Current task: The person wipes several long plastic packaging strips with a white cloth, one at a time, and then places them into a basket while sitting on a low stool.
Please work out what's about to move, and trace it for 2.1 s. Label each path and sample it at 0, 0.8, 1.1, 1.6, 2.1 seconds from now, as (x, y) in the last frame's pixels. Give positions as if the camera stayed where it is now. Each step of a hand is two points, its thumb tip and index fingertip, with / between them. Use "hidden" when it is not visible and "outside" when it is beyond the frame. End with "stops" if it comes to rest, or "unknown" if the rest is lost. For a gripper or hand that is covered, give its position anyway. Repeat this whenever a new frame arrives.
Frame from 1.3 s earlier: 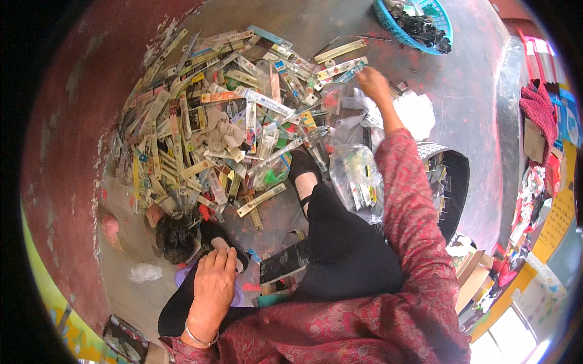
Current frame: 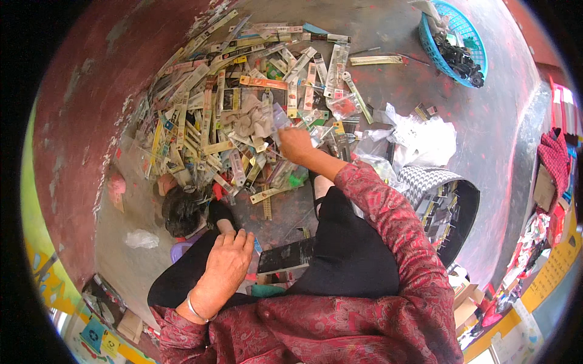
cream long packaging strip: (375, 60) (365, 59) (284, 79) (287, 79) hidden
orange and white packaging strip: (263, 83) (263, 83) (250, 92) (262, 110) (262, 110)
clear and black packaging strip: (328, 37) (328, 37) (328, 37) (314, 26) (234, 142)
left hand: (244, 257)/(248, 237) (242, 254)/(245, 234) (243, 253)/(247, 234) (244, 254)/(247, 236) (249, 269)/(247, 251)
right hand: (278, 148)/(284, 141) (371, 66)/(372, 69) (293, 112)/(287, 105) (339, 38)/(339, 33) (290, 129)/(280, 125)

